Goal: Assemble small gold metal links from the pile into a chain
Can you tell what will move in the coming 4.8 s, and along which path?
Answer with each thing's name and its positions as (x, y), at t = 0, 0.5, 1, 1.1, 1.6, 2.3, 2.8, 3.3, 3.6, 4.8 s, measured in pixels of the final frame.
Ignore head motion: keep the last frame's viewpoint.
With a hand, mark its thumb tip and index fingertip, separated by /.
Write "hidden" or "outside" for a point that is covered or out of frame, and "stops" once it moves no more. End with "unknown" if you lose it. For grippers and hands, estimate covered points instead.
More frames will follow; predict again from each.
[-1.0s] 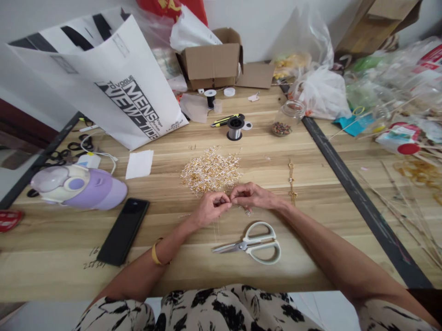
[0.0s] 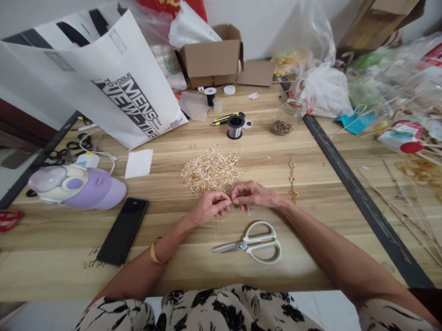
partly assembled gold link chain: (240, 207) (239, 206) (239, 206) (240, 207) (239, 207) (239, 204) (240, 204) (241, 211) (244, 213) (223, 218)
left hand: (233, 203)/(231, 207) (233, 201)/(230, 205) (231, 197)/(228, 199) (230, 197)/(228, 199) (231, 197)/(229, 199) (231, 197)/(228, 200) (231, 202)/(230, 205) (241, 213)/(242, 214) (247, 211)/(248, 217) (226, 188)/(226, 187)
right hand: (234, 204)/(234, 203) (234, 203)/(233, 201) (230, 204)/(232, 202) (229, 203)/(232, 202) (228, 203)/(233, 199) (230, 196)/(233, 197) (236, 198)/(236, 199) (245, 212)/(243, 214) (253, 219)/(250, 222) (241, 198)/(241, 200)

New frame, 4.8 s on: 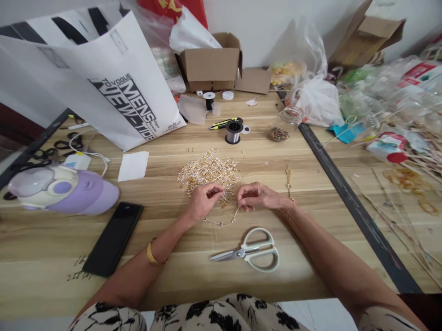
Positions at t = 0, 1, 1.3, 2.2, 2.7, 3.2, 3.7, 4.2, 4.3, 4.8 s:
partly assembled gold link chain: (221, 224) (222, 223) (222, 222) (212, 211) (209, 214) (210, 214) (208, 215) (212, 215) (215, 215) (224, 215)
left hand: (224, 193)/(225, 192) (222, 189)/(223, 186) (222, 191)/(224, 190) (185, 215)/(185, 221) (179, 217)/(180, 223) (182, 218)/(182, 222) (180, 218)/(178, 222) (199, 209)/(195, 212) (213, 206)/(212, 210) (234, 209)/(232, 214)
right hand: (240, 204)/(240, 206) (240, 198)/(240, 199) (240, 198)/(240, 199) (240, 202)/(240, 202) (239, 207)/(238, 207) (238, 207)/(238, 207) (240, 212)/(239, 212) stops

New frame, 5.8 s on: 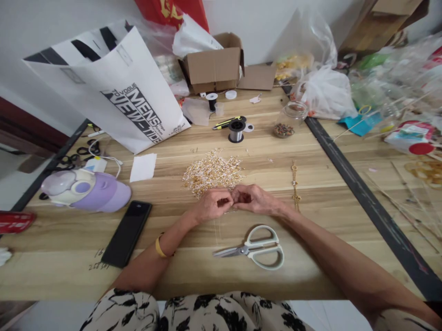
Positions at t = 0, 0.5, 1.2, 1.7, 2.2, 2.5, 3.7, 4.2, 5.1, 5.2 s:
partly assembled gold link chain: (228, 211) (227, 211) (225, 212) (221, 212) (215, 212) (214, 213) (216, 210) (224, 211) stops
left hand: (232, 203)/(230, 208) (231, 201)/(230, 206) (229, 201)/(231, 206) (224, 193)/(225, 196) (221, 184)/(223, 187) (224, 181)/(225, 185) (235, 175)/(234, 177) (230, 188)/(228, 189) (234, 197)/(231, 197) (234, 197)/(231, 197)

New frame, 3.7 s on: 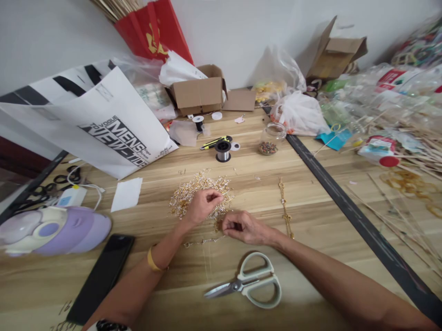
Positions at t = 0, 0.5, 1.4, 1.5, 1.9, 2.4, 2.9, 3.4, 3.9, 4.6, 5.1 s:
partly assembled gold link chain: (205, 241) (213, 241) (213, 240) (213, 240) (214, 240) stops
left hand: (223, 199)/(223, 201) (218, 216)/(217, 216) (223, 225)/(220, 224) (223, 225)/(221, 224) (224, 227)/(222, 227) (224, 227)/(222, 227) (224, 227)/(223, 227) (223, 227)/(221, 227) (221, 226)/(220, 229) (221, 225)/(219, 228) (224, 227)/(221, 230)

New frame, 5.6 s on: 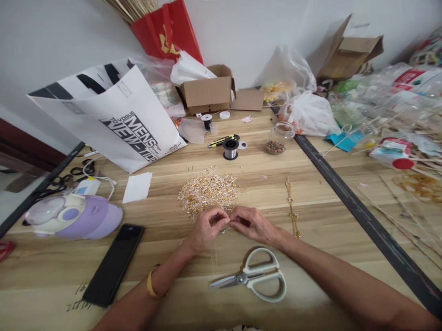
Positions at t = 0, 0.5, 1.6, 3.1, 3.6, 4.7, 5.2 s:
partly assembled gold link chain: (223, 231) (224, 232) (221, 233) (223, 230) (222, 231) (213, 233) (212, 233)
left hand: (229, 220)/(228, 223) (232, 221)/(230, 224) (227, 215)/(225, 217) (228, 217)/(226, 221) (225, 215)/(223, 219) (212, 207)/(211, 210) (212, 204)/(211, 207)
right hand: (231, 225)/(232, 225) (229, 228)/(232, 224) (230, 220)/(230, 214) (229, 220)/(230, 221) stops

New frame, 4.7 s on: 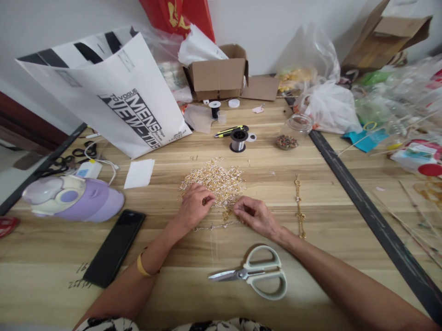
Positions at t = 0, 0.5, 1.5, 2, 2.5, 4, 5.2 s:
partly assembled gold link chain: (215, 226) (214, 226) (222, 226) (223, 226) stops
left hand: (215, 199)/(214, 202) (215, 197)/(214, 200) (226, 208)/(227, 208) (229, 210)/(229, 211) (230, 211)/(232, 212) (231, 213)/(235, 214) (228, 212)/(231, 215)

